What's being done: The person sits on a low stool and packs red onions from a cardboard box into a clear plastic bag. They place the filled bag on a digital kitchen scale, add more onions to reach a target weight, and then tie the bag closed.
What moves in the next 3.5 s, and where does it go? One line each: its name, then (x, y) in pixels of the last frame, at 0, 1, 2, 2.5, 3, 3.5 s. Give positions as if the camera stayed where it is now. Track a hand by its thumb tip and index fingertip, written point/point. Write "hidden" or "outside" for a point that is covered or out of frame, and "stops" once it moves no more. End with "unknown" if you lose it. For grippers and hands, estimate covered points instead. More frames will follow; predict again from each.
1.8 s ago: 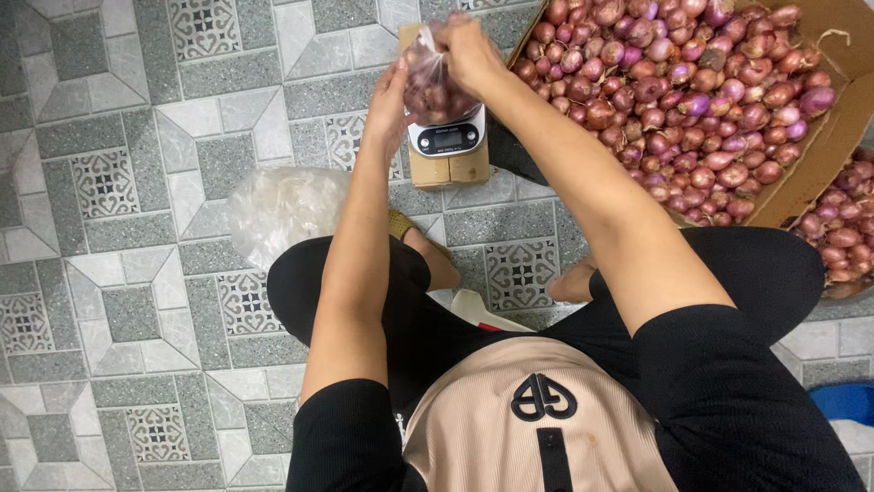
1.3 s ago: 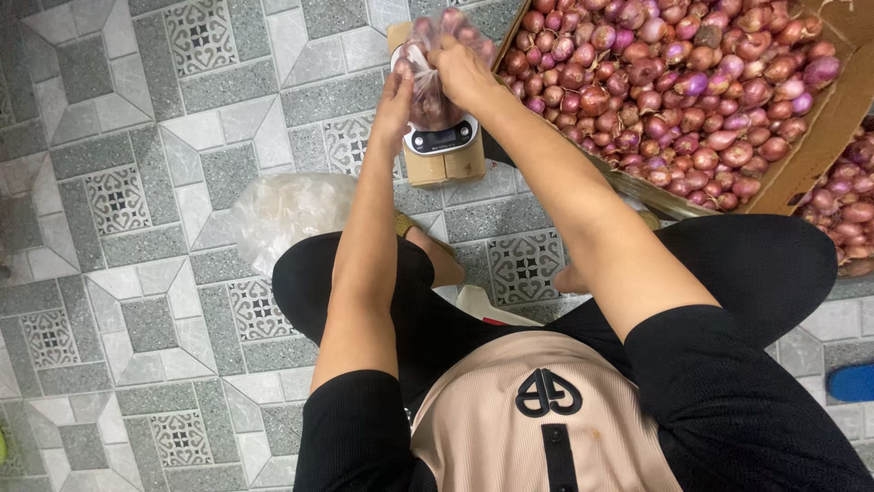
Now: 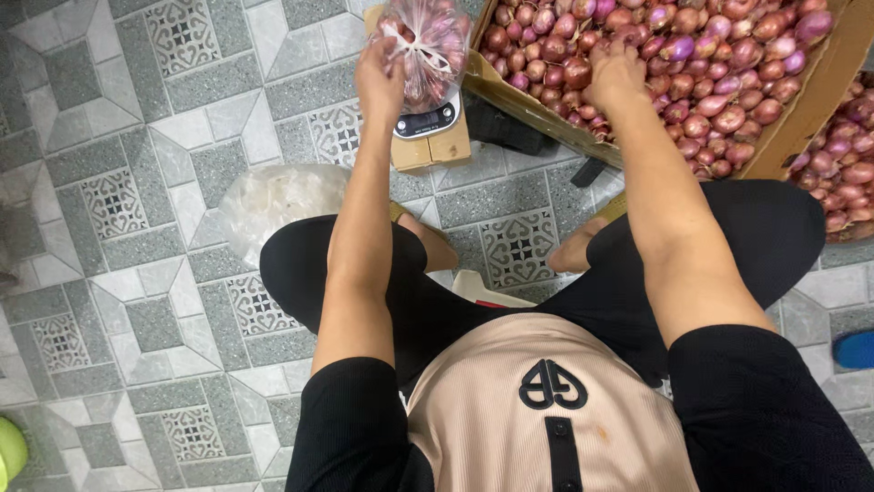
clear plastic bag of onions: (425, 55) (423, 45) (428, 57) (425, 48) (421, 37) (411, 51)
large orange-red onion: hidden hidden hidden hidden (460, 25) (390, 4)
left hand: (400, 42)/(392, 18) (390, 46)/(388, 20) (402, 62)/(399, 27) (413, 62)/(405, 23) (420, 61)/(400, 30) (394, 33)/(387, 13)
right hand: (583, 88)/(590, 52) (570, 78)/(585, 37) (563, 87)/(573, 48) (564, 85)/(574, 43) (453, 36)/(453, 2) (373, 10)/outside

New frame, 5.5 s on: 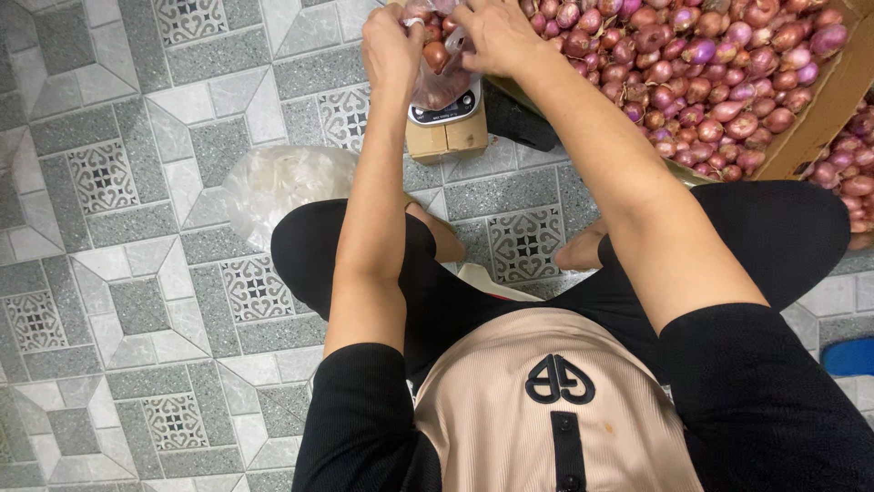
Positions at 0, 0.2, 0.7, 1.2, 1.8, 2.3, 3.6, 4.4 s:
clear plastic bag of onions: (440, 60) (441, 55) (434, 42) (431, 41) (435, 42) stops
left hand: (420, 12)/(409, 9) (414, 8)/(405, 11) outside outside outside outside outside outside

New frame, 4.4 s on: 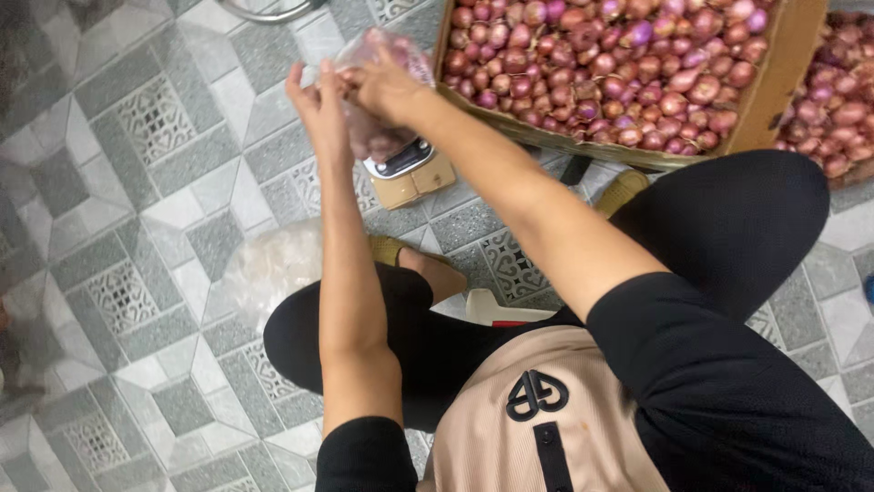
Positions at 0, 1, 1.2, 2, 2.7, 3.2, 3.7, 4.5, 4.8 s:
left hand: (324, 59)/(296, 54) (323, 73)/(303, 66) (325, 72)/(305, 65) (315, 76)/(300, 74) (319, 73)/(302, 67) (318, 79)/(301, 79) (315, 77)/(298, 78) (325, 101)/(325, 77) (313, 89)/(311, 78)
right hand: (347, 99)/(330, 92) (539, 37)/(534, 45) (543, 49)/(541, 42) (449, 24)/outside (350, 99)/(334, 92) unknown

